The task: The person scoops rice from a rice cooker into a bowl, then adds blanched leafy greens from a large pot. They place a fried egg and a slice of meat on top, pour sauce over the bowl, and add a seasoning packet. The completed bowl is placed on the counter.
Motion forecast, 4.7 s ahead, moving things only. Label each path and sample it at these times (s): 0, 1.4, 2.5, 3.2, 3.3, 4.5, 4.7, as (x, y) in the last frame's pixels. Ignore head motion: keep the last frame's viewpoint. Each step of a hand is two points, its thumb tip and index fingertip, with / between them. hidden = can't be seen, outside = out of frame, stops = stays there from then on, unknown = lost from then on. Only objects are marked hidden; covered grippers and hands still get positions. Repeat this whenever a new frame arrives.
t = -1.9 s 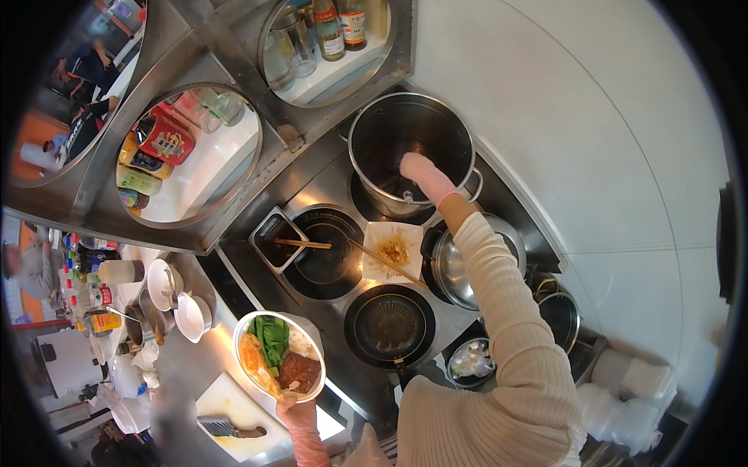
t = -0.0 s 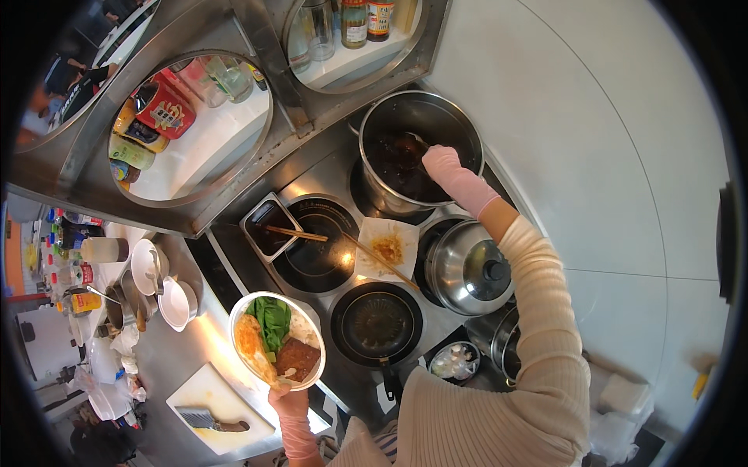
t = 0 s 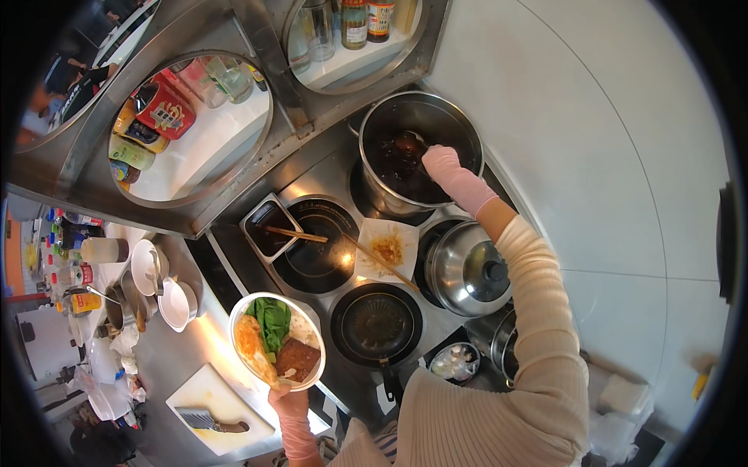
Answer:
white bowl of rice with egg, greens and meat: (277, 341) (279, 326) (369, 160) (386, 160) (387, 160) (376, 162) (363, 166)
long brass ladle: (409, 145) (405, 145) (425, 100) (399, 123) (398, 123) (413, 115) (413, 106)
left hand: (284, 388)/(277, 351) (284, 375)/(277, 338) (356, 194)/(357, 176) (372, 190)/(364, 169) (373, 190)/(364, 169) (362, 200)/(363, 179) (350, 206)/(352, 185)
right hand: (434, 164)/(432, 161) (435, 168)/(432, 161) (560, 182)/(546, 158) (549, 211)/(536, 175) (550, 212)/(537, 176) (561, 196)/(544, 176) (552, 189)/(535, 174)

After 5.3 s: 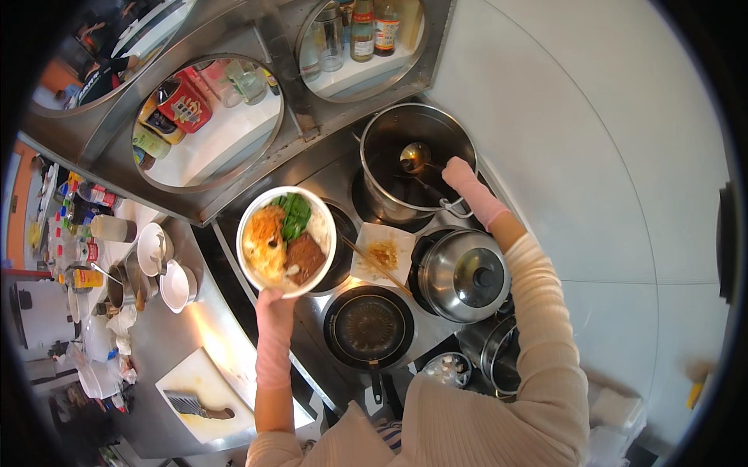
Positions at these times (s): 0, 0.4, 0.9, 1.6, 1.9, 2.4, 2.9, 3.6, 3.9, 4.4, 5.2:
white bowl of rice with egg, greens and meat: (286, 242) (250, 341) (225, 407) outside outside outside outside outside outside stops
left hand: (277, 291)/(276, 257) (250, 397)/(242, 358) (238, 465)/(229, 432) outside outside outside outside outside outside outside outside
right hand: (447, 171)/(447, 171) (429, 166)/(430, 167) (421, 198)/(416, 175) outside outside/(180, 466) outside outside outside outside outside outside

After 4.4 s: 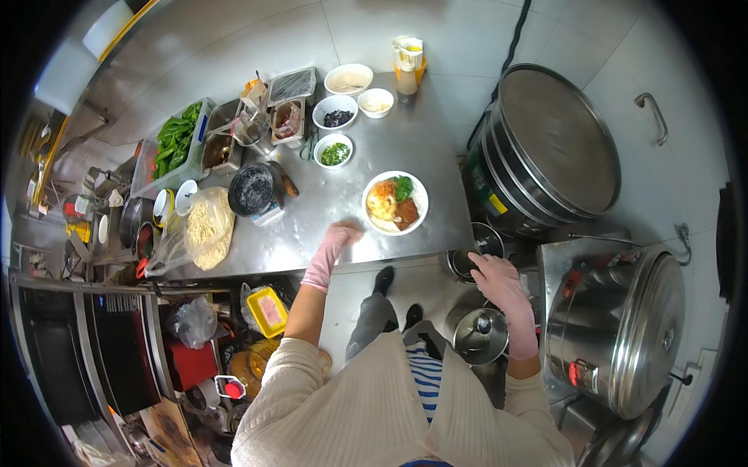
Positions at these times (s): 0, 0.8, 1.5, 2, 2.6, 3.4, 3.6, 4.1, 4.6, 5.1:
green-handled scissors: (310, 144) (313, 176) (400, 142) (401, 150) stops
domed steel pot lid: (654, 333) (654, 333) (654, 333) (646, 330) (675, 359) (680, 352) (673, 357) (645, 329) (647, 331) (654, 327)
red and white food packet: hidden hidden hidden hidden (656, 265) (640, 273) (670, 261) (541, 123) (445, 114) (448, 140)
left hand: (354, 232)/(356, 225) (317, 201)/(310, 206) (383, 156)/(376, 150) (444, 129)/(440, 121) (659, 257)/(657, 253) (649, 271)/(649, 269) (683, 248)/(679, 245) (548, 99)/(540, 99) (441, 90)/(435, 95) (450, 123)/(444, 124)
right hand: (474, 273)/(473, 256) (432, 220)/(433, 213) (634, 284)/(642, 278) (658, 343)/(665, 331) (687, 361)/(695, 350) (685, 366)/(698, 352) (680, 368)/(692, 353) (662, 337)/(669, 322) (659, 341)/(667, 325) (480, 115)/(500, 115)

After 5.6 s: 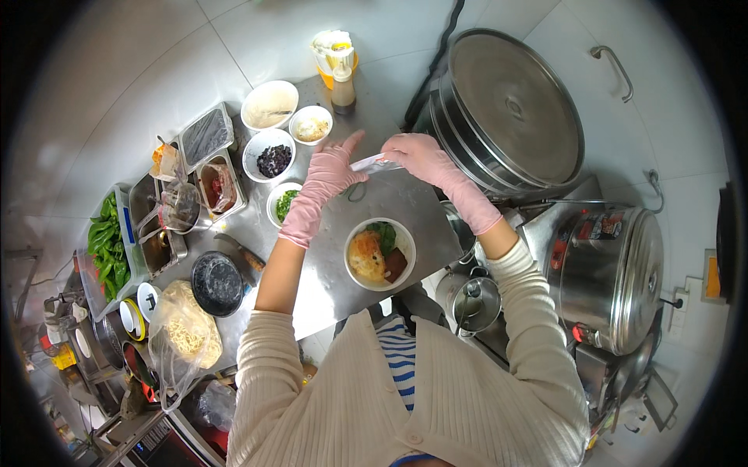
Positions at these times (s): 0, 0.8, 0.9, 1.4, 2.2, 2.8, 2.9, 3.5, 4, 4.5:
green-handled scissors: (361, 186) (369, 160) (375, 155) (372, 154) (431, 176) (396, 179) (395, 179) (389, 182) (386, 170) (386, 166)
red and white food packet: (374, 163) (355, 189) (363, 185) (376, 186) (376, 189) (383, 190) (385, 191) (386, 182) (359, 188) (339, 208)
left hand: (364, 170)/(358, 136) (339, 206)/(335, 199) (346, 202)/(341, 196) (377, 194)/(373, 186) (380, 177)/(377, 172) (379, 180)/(379, 178) (381, 180)/(380, 178) (389, 169)/(388, 167) (343, 206)/(338, 202) (335, 230)/(326, 219)
right hand: (388, 155)/(388, 155) (376, 179)/(370, 176) (389, 177)/(383, 173) (375, 180)/(388, 169) (452, 189)/(453, 161) (416, 190)/(418, 164) (409, 189)/(410, 161) (400, 180)/(393, 164) (406, 185)/(411, 167) (381, 189)/(382, 185)

